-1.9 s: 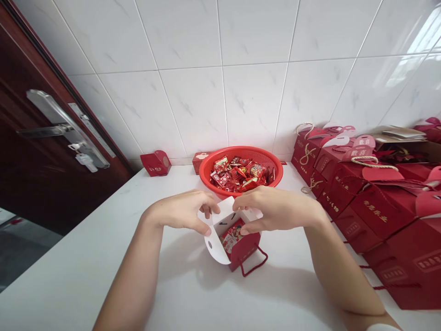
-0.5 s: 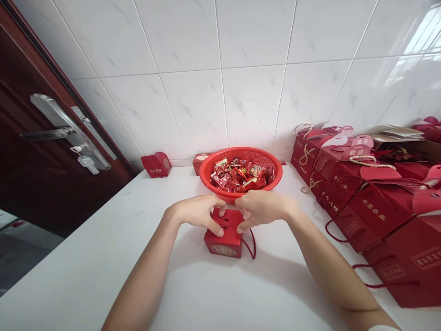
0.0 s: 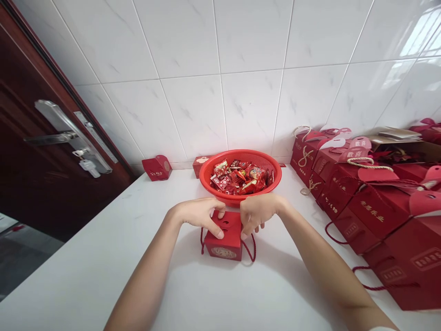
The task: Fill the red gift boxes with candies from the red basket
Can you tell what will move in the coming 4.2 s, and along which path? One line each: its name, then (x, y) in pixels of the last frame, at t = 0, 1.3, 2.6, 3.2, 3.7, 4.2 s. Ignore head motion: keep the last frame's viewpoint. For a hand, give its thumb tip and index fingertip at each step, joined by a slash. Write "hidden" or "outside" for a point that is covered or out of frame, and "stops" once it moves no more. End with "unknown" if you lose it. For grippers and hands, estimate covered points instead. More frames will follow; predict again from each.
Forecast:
red gift box with gold emblem: (224, 236) (239, 222) (391, 152) (384, 156) (378, 159) (378, 160)
left hand: (223, 238)/(217, 218) (235, 205)/(238, 163) (237, 186)/(235, 184) (235, 188)/(235, 190) stops
right hand: (241, 249)/(252, 234) (231, 192)/(236, 176) (403, 122)/(402, 119) unknown

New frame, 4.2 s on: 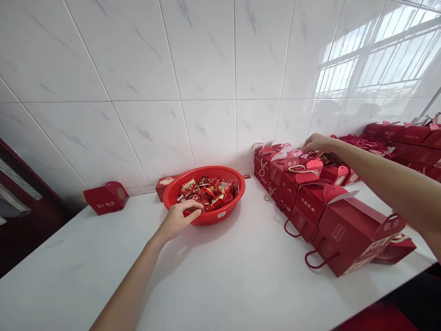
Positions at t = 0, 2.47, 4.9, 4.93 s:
red gift box with red cord: (106, 199) hidden (218, 253) (218, 252)
right hand: (303, 153)/(303, 152) (189, 242)/(191, 242) (224, 251)/(242, 252) (224, 251)/(242, 252)

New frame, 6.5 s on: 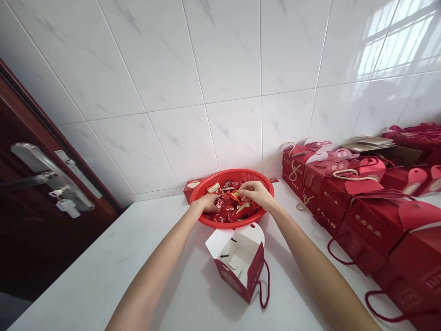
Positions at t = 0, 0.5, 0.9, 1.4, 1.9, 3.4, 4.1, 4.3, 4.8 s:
dark red candy with white lettering: hidden hidden (230, 191) (236, 189) (238, 189) (241, 189) (240, 190) (240, 189) (241, 186)
left hand: (217, 213)/(216, 207) (217, 204)/(219, 207) (225, 203)/(228, 191) (231, 186)/(234, 184) (225, 226)/(229, 215) (225, 209)/(231, 212) (234, 222)/(239, 215) (233, 218)/(244, 213) (234, 196)/(235, 197)
right hand: (238, 192)/(240, 195) (241, 195)/(241, 198) (240, 195)/(240, 198) (237, 192)/(241, 194) (238, 192)/(242, 193) (240, 191)/(244, 190) (241, 191)/(244, 191) (241, 191)/(244, 191) (242, 188)/(245, 188)

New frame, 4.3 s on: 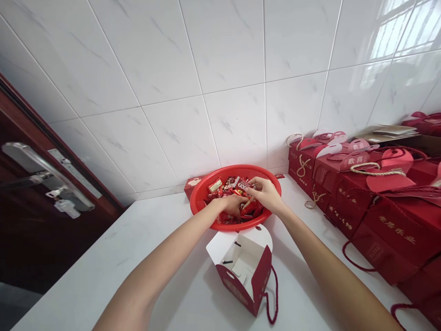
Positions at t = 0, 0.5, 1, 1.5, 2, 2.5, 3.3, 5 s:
dark red candy with white lettering: (243, 187) (245, 183) (247, 181) (248, 179) (248, 185) hidden hidden hidden
red and white candy packet: hidden hidden (233, 186) (237, 186) (236, 170) (247, 180) (246, 186) (248, 179)
left hand: (237, 218)/(248, 212) (238, 194)/(239, 195) (230, 185)/(230, 190) (235, 182)/(228, 187) (232, 170)/(227, 173) (241, 186)/(240, 189) (217, 172)/(217, 178) (231, 196)/(233, 192)
right hand: (245, 189)/(248, 189) (245, 186)/(249, 185) (248, 184)/(253, 184) (249, 183)/(253, 182) (248, 181)/(254, 182) (252, 175)/(254, 181) (251, 178)/(258, 186) (255, 174)/(258, 180)

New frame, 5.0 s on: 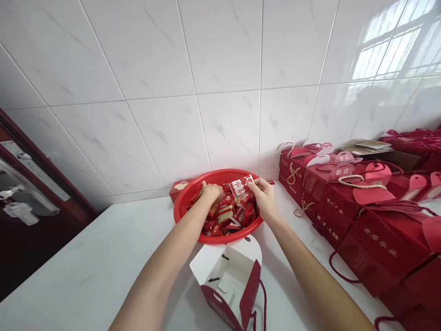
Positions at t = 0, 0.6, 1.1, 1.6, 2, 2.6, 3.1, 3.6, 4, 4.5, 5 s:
red and white candy packet: (240, 187) (240, 187) (241, 187) (241, 186) (237, 219) stops
red candy with white label: hidden hidden hidden (224, 182) (232, 178) (235, 182) (235, 182) (236, 181) (237, 182) (238, 180) (241, 180)
right hand: (247, 181)/(250, 188) (248, 180)/(250, 188) (247, 181)/(251, 189) (247, 181)/(251, 189) (234, 190)/(240, 195) (239, 188)/(245, 190) (239, 187)/(245, 190) (243, 183)/(248, 188) (243, 182)/(248, 188) (245, 181)/(250, 186) (248, 180)/(249, 178)

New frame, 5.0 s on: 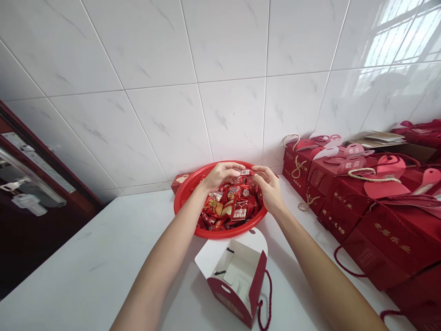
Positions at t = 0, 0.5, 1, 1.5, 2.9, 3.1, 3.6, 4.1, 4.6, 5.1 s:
dark red candy with white lettering: hidden hidden hidden hidden (259, 179) (260, 180) (255, 181) (252, 186) (251, 190) (259, 183)
red candy with white label: (245, 173) (245, 173) (245, 174) (249, 170) (263, 172) (263, 172) hidden hidden hidden hidden
left hand: (241, 173)/(243, 171) (243, 179)/(244, 167) (243, 180)/(244, 168) (240, 169)/(247, 165) (241, 201)/(241, 197) (243, 186)/(241, 187) (242, 177)/(238, 176) (240, 179)/(235, 180) (239, 179)/(236, 179) (243, 185)/(244, 189)
right hand: (251, 173)/(252, 171) (251, 173)/(251, 174) (250, 174)/(252, 177) (256, 171)/(258, 175) (259, 168)/(261, 172) (259, 168)/(261, 172) (255, 170)/(257, 174) (249, 172)/(248, 174) (246, 174)/(246, 177) (255, 173)/(257, 174)

